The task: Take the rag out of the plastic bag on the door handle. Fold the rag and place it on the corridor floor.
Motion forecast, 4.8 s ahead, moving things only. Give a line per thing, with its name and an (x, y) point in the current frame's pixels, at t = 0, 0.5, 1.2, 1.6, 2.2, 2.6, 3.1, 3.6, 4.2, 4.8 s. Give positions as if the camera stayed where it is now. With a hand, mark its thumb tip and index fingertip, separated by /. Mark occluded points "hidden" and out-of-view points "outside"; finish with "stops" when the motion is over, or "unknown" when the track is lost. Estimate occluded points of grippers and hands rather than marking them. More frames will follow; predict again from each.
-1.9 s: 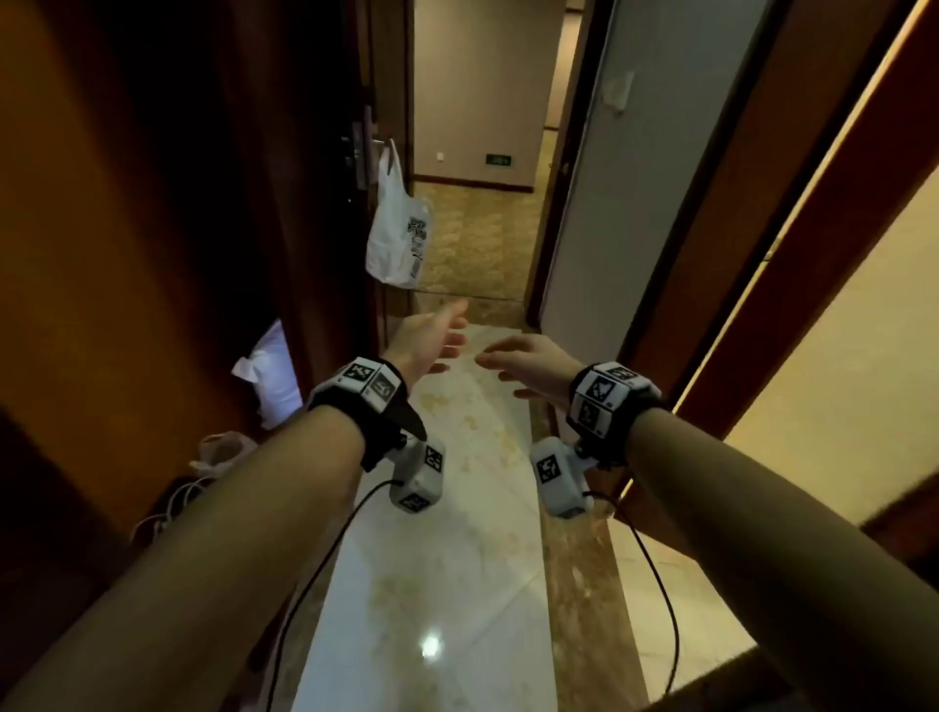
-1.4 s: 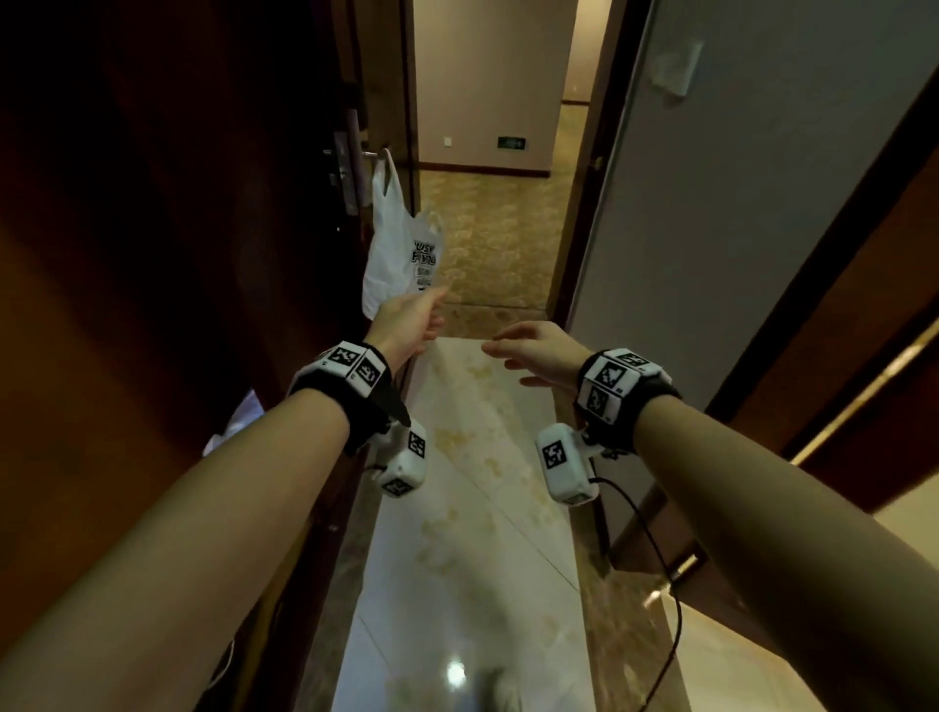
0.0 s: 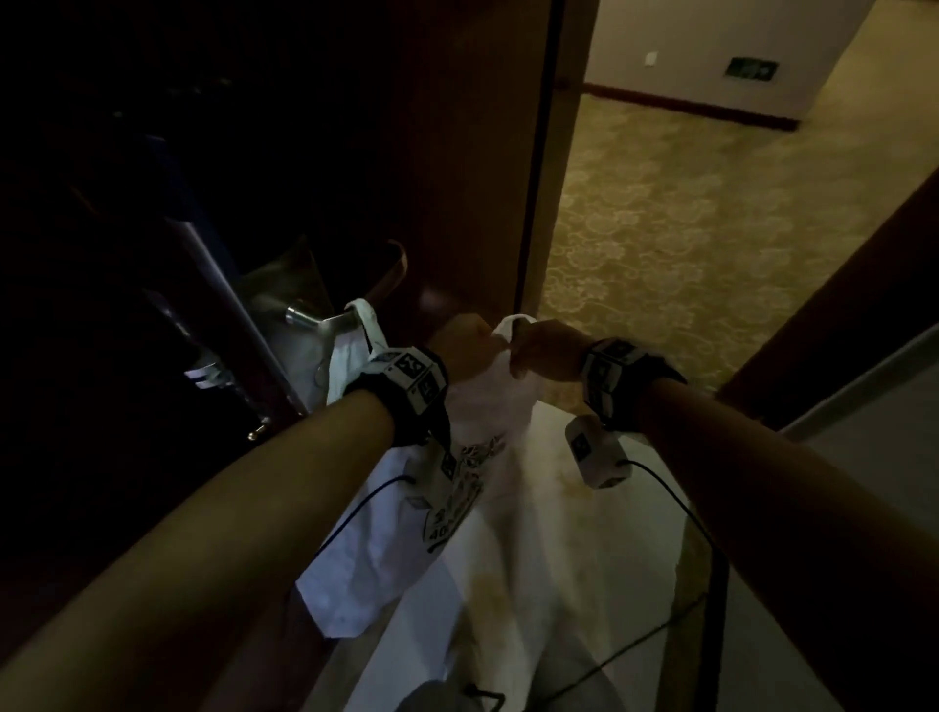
white plastic bag: (425, 477) (417, 471) (344, 510) (343, 509) (341, 508) (346, 491) (402, 481) (396, 502) (396, 502) hidden
gray rag: hidden hidden (461, 500) (461, 500) (460, 488) (460, 480) (461, 397) (526, 405) outside hidden
left hand: (506, 340)/(495, 359) (491, 390)/(467, 405) (455, 491)/(452, 502) unknown
right hand: (517, 364)/(514, 357) (476, 362)/(469, 364) (460, 473)/(440, 464) (454, 512)/(444, 515) unknown

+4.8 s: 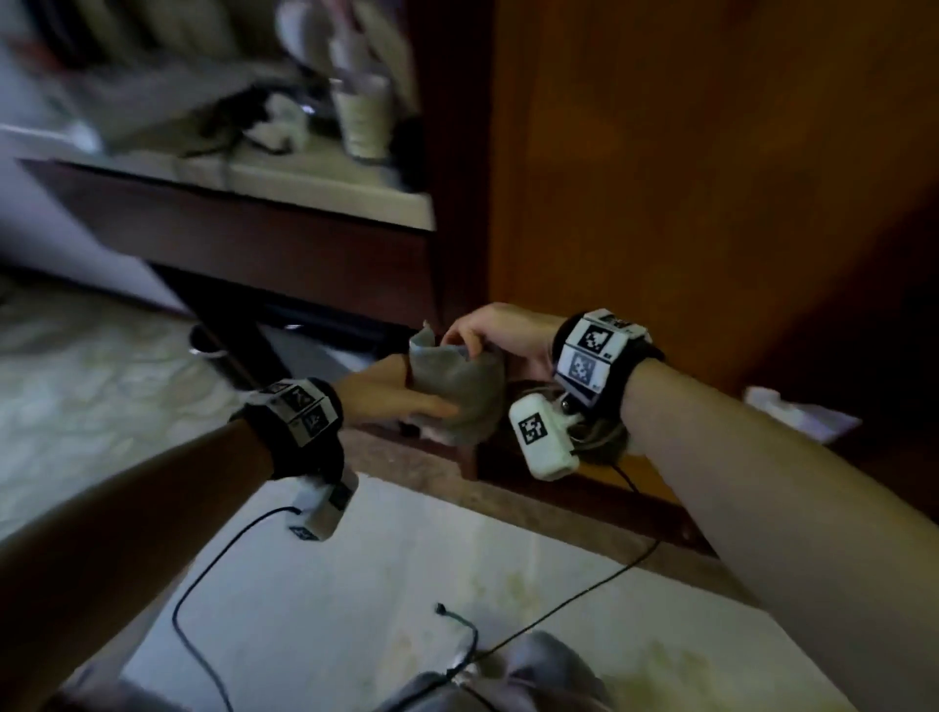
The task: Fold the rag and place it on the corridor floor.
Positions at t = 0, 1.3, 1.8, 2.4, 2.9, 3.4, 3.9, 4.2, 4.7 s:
gray rag: (458, 389) (3, 262) (16, 290) outside (2, 365) (1, 394) (76, 439) (141, 450) (229, 480)
left hand: (459, 410)/(467, 383) (35, 254)/(56, 259) (24, 284)/(56, 291) outside/(35, 407) (31, 370)/(48, 354) (34, 383)/(48, 393) (97, 444)/(130, 445) (162, 448)/(184, 449) (245, 475)/(264, 472)
right hand: (480, 355)/(446, 357) (17, 244)/(62, 268) (65, 288)/(92, 294) outside/(26, 414) (9, 410)/outside (7, 431)/(23, 442) (95, 458)/(114, 469) (141, 473)/(157, 486) (229, 498)/(239, 506)

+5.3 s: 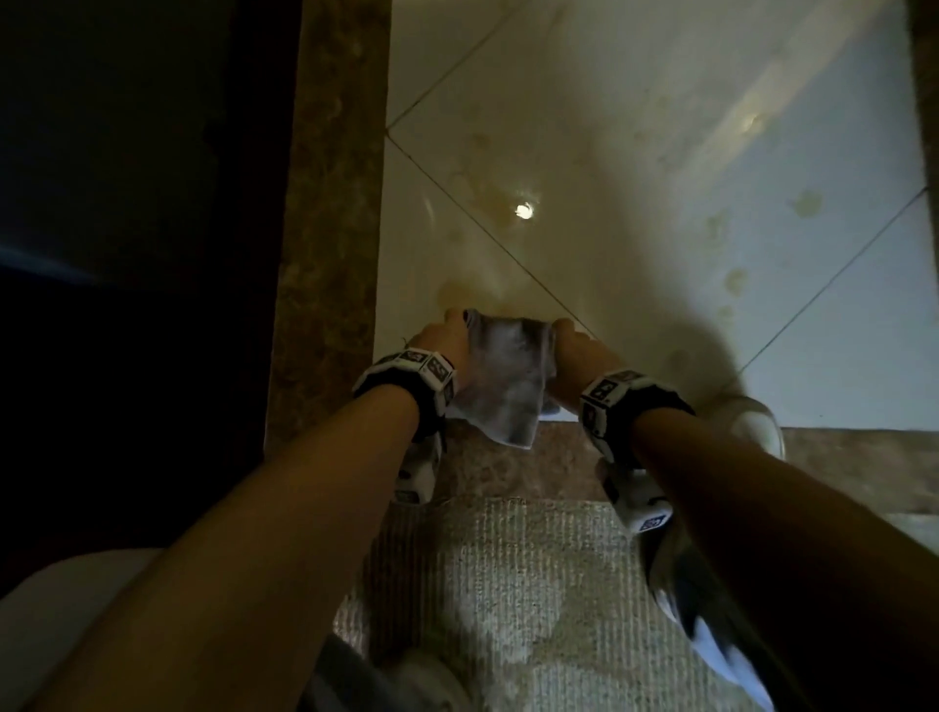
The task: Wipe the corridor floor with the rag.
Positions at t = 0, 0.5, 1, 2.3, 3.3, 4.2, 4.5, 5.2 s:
gray rag: (506, 374) (499, 372) (499, 372) (499, 333) (489, 302) (637, 377) (692, 382) (751, 368)
left hand: (472, 355)/(453, 322) (482, 407)/(489, 338) (482, 418)/(480, 353) (460, 365)/(465, 321) (451, 278)/(439, 262) (625, 290)/(616, 276) (636, 299)/(638, 279) (728, 328)/(714, 306)
right hand: (539, 379)/(554, 336) (509, 434)/(495, 368) (508, 445)/(524, 410) (483, 381)/(484, 349) (483, 326)/(451, 300) (620, 400)/(602, 354) (672, 406)/(657, 357) (847, 404)/(804, 354)

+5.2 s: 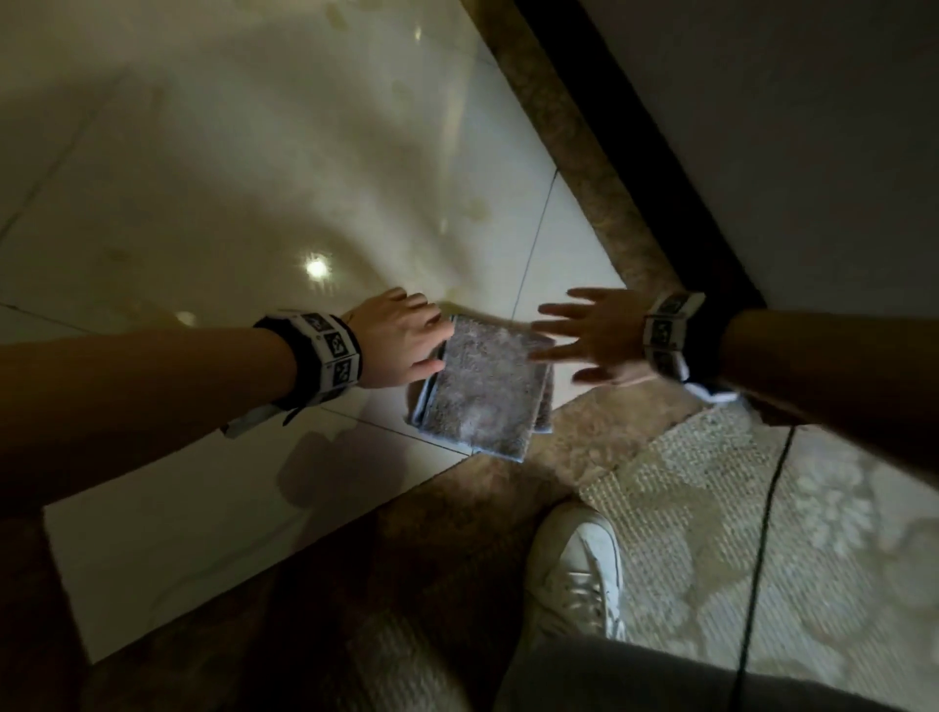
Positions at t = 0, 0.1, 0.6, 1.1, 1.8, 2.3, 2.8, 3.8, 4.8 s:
gray rag: (484, 386) (484, 386) (480, 387) (542, 363) (545, 324) (370, 381) (330, 394) (149, 451) (158, 373)
left hand: (444, 360)/(431, 339) (448, 355)/(436, 335) (412, 364)/(410, 332) (428, 375)/(421, 350) (345, 367)/(353, 345) (296, 386)/(293, 350) (223, 421)/(225, 382) (50, 432)/(44, 400) (55, 385)/(39, 349)
right hand: (565, 382)/(520, 351) (633, 338)/(582, 325) (502, 438)/(456, 397) (541, 419)/(517, 367) (508, 362)/(513, 310) (368, 457)/(336, 400) (282, 446)/(300, 383) (125, 519)/(82, 490) (117, 434)/(113, 375)

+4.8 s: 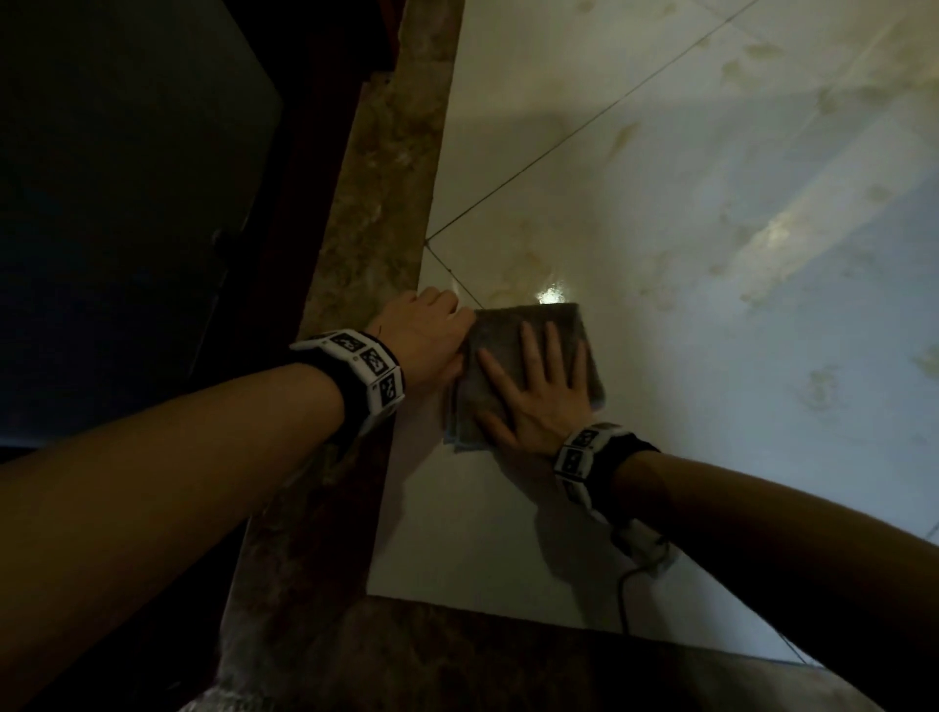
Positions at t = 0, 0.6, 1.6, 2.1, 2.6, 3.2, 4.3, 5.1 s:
gray rag: (524, 374) (527, 339) (529, 390) (720, 424) (837, 424) outside (767, 332) (775, 284)
left hand: (466, 350)/(466, 315) (459, 339)/(464, 297) (498, 352)/(493, 320) (672, 390)/(657, 333) (834, 333)/(815, 276) (874, 335)/(866, 297) (725, 304)/(699, 273) (647, 281)/(626, 254)
right hand: (475, 411)/(486, 356) (493, 374)/(491, 331) (503, 446)/(477, 386) (692, 480)/(669, 405) (798, 463)/(787, 392) outside (740, 351)/(708, 308) (728, 300)/(732, 254)

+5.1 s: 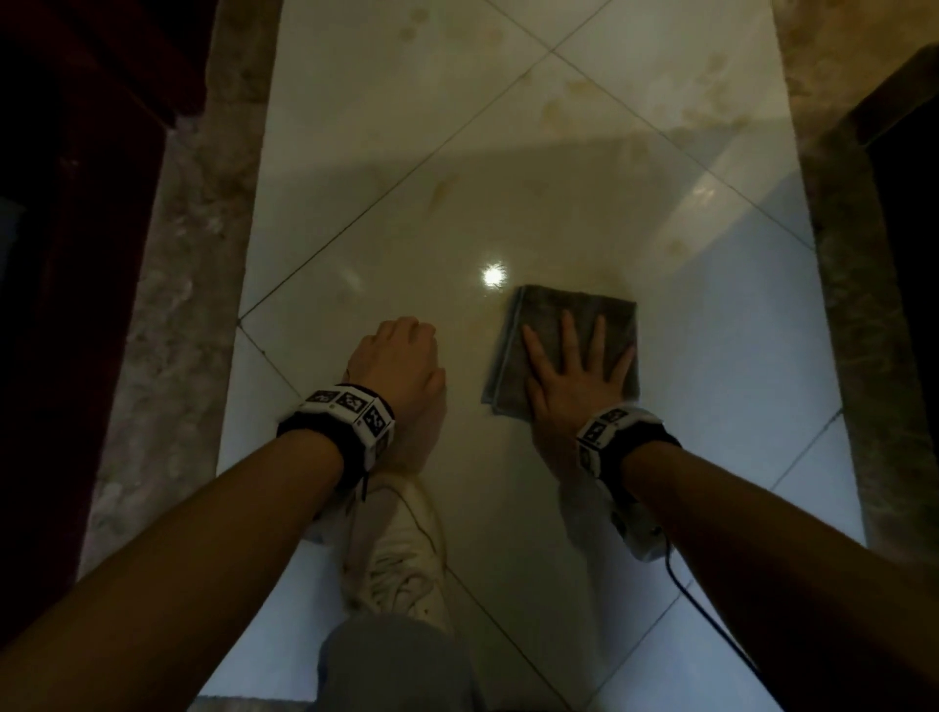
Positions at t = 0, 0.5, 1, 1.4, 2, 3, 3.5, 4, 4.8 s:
gray rag: (565, 355) (446, 372) (580, 323) (591, 294) (338, 341) (582, 336) (684, 257) (682, 220) (682, 196)
left hand: (441, 363)/(430, 330) (411, 376)/(392, 342) (470, 341)/(459, 311) (423, 339)/(411, 308) (317, 399)/(303, 380) (523, 340)/(515, 317) (586, 254)/(578, 240) (537, 119)/(533, 99) (519, 86)/(518, 74)
right hand: (522, 374)/(530, 324) (413, 404)/(406, 356) (551, 341)/(551, 293) (553, 309)/(563, 265) (298, 416)/(290, 353) (540, 354)/(546, 304) (640, 262)/(664, 224) (636, 225)/(671, 187) (610, 215)/(653, 169)

